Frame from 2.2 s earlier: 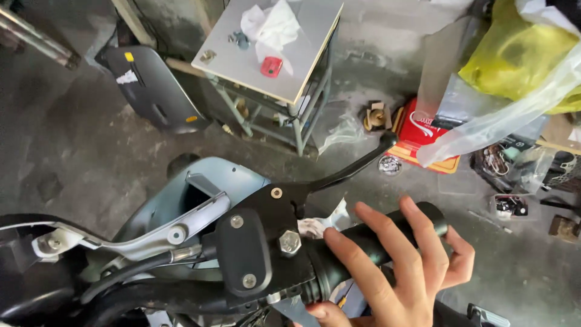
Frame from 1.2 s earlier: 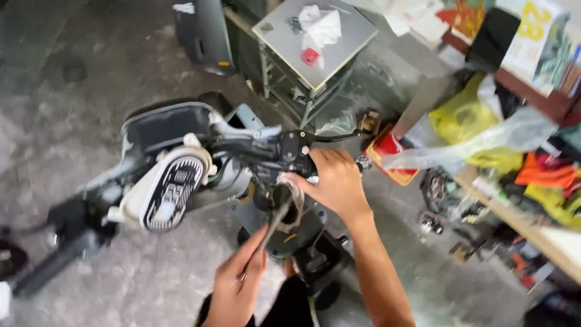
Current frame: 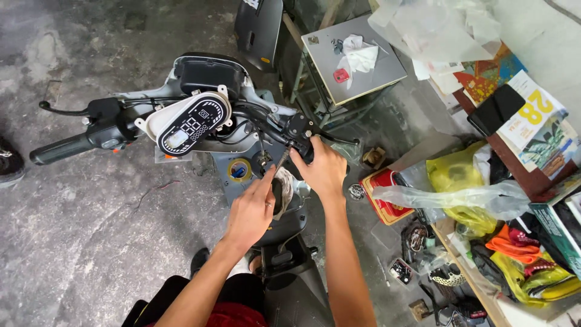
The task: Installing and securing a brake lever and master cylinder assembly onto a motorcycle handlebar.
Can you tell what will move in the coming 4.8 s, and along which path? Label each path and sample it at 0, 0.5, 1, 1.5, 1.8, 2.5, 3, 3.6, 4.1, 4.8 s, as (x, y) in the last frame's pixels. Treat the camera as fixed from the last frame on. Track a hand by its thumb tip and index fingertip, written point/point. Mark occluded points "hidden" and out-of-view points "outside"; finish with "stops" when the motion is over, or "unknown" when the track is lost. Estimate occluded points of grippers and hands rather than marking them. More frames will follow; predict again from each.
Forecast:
metal T-handle socket wrench: (278, 169) (278, 177) (278, 183) (277, 183) (274, 184) (277, 184) (278, 188) (272, 187) stops
left hand: (270, 197)/(272, 167) (269, 186)/(283, 175) (267, 190)/(286, 207) (268, 234)/(264, 207) (266, 217)/(256, 195) (277, 238)/(278, 223) (263, 202)/(271, 201) (260, 228)/(268, 205) (249, 210)/(263, 220) (269, 212)/(265, 195)
right hand: (292, 150)/(309, 143) (295, 149)/(313, 141) (284, 179)/(270, 175) (276, 179)/(280, 181) (275, 178)/(280, 181) (276, 177)/(281, 176) (282, 176)/(275, 172) (274, 176)/(275, 171) (275, 180)/(269, 167) (277, 174)/(278, 176)

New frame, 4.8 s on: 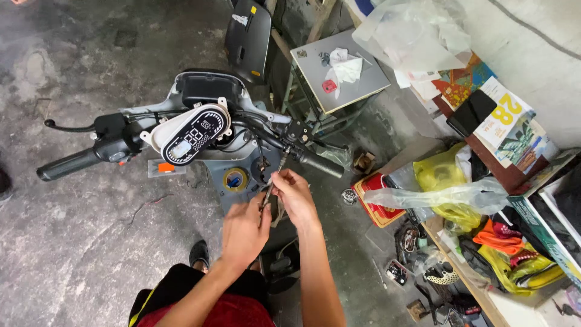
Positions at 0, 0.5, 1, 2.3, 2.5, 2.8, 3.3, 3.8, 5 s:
metal T-handle socket wrench: (272, 183) (275, 183) (274, 205) (245, 167) (247, 166) (244, 168) (248, 170) (256, 143) (250, 99)
left hand: (270, 210)/(265, 194) (265, 208)/(272, 203) (254, 208)/(248, 189) (281, 160)/(295, 145) (282, 159)/(297, 141) (279, 163)/(296, 145) (284, 160)/(296, 145) (281, 134)/(289, 132) (294, 148)/(295, 127)
right hand: (275, 175)/(276, 177) (280, 177)/(270, 175) (277, 204)/(274, 199) (299, 162)/(316, 143) (299, 160)/(314, 143) (300, 160)/(314, 143) (302, 161)/(315, 142) (301, 162)/(314, 142) (299, 164)/(313, 148)

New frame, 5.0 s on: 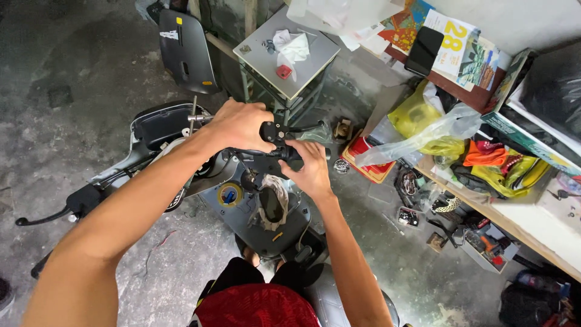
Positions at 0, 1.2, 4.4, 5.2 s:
metal T-handle socket wrench: (207, 119) (208, 115) (194, 132) hidden
black brake lever and master cylinder assembly: (274, 133) (271, 128) (266, 138) (262, 124)
left hand: (270, 151)/(263, 129) (268, 145)/(271, 119) (230, 158)/(234, 137) (231, 120)/(245, 108)
right hand: (281, 163)/(288, 143) (278, 161)/(293, 139) (302, 202)/(305, 186) (308, 167)/(318, 146)

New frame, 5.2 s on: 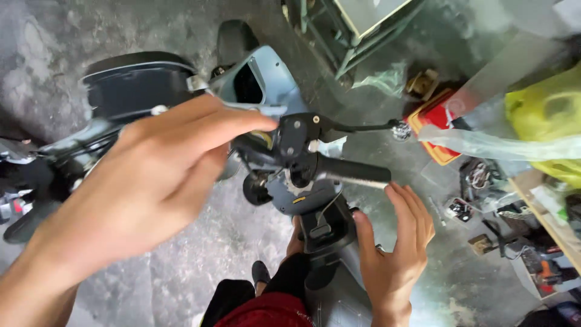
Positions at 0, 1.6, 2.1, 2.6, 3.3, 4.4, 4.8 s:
left hand: (228, 156)/(262, 131) outside outside outside outside outside outside
right hand: (358, 213)/(388, 190) outside outside outside outside outside outside/(327, 311)

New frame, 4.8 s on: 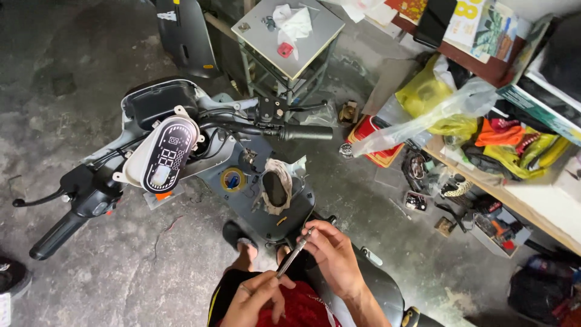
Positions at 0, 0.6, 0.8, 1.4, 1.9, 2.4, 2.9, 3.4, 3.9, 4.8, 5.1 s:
metal T-handle socket wrench: (291, 257) (281, 256) (283, 254) (272, 251) (263, 255) (243, 264) (245, 259) (260, 185) (252, 160) (255, 105) (257, 104)
left hand: (274, 279)/(288, 287) (268, 252)/(294, 254) (273, 247)/(291, 241) (275, 246)/(276, 218) (263, 249)/(265, 222) (244, 261)/(244, 236) (245, 255)/(246, 231) (260, 177)/(259, 155) (254, 155)/(251, 133) (272, 127)/(279, 89) (271, 123)/(282, 91)
right hand: (313, 233)/(305, 227) (303, 215)/(293, 212) (301, 213)/(291, 209) (285, 219)/(281, 217) (274, 164)/(289, 118) (274, 140)/(282, 102) (273, 147)/(281, 105) (282, 153)/(280, 110) (282, 148)/(284, 109) (287, 142)/(295, 115) (288, 141)/(296, 117)

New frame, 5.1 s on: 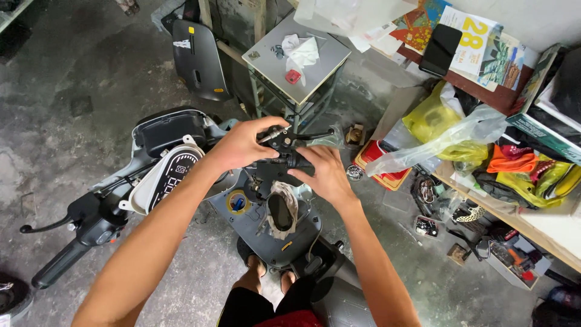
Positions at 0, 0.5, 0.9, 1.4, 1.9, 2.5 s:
metal T-handle socket wrench: (261, 139) (265, 138) (266, 142) (264, 152) stops
right hand: (292, 174)/(300, 150) (290, 172)/(298, 148) (290, 173)/(297, 148) (288, 176)/(295, 151) (288, 177)/(294, 152) (287, 178)/(291, 141)

